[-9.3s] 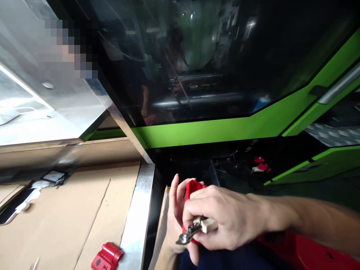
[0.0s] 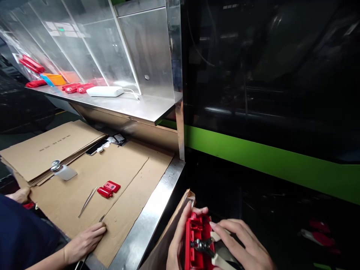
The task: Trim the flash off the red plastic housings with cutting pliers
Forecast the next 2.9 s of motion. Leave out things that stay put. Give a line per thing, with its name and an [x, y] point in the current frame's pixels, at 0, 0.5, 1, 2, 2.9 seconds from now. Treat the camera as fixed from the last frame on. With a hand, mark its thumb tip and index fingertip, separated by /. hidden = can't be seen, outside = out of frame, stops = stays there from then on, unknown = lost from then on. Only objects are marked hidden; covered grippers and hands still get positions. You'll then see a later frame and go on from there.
cutting pliers with cream handles: hidden hidden [224, 251] [217, 266] [215, 260]
left hand: [196, 242]/[189, 205] [95, 237]/[105, 228] [94, 238]/[103, 228] [180, 216]/[220, 208] [189, 211]/[225, 212]

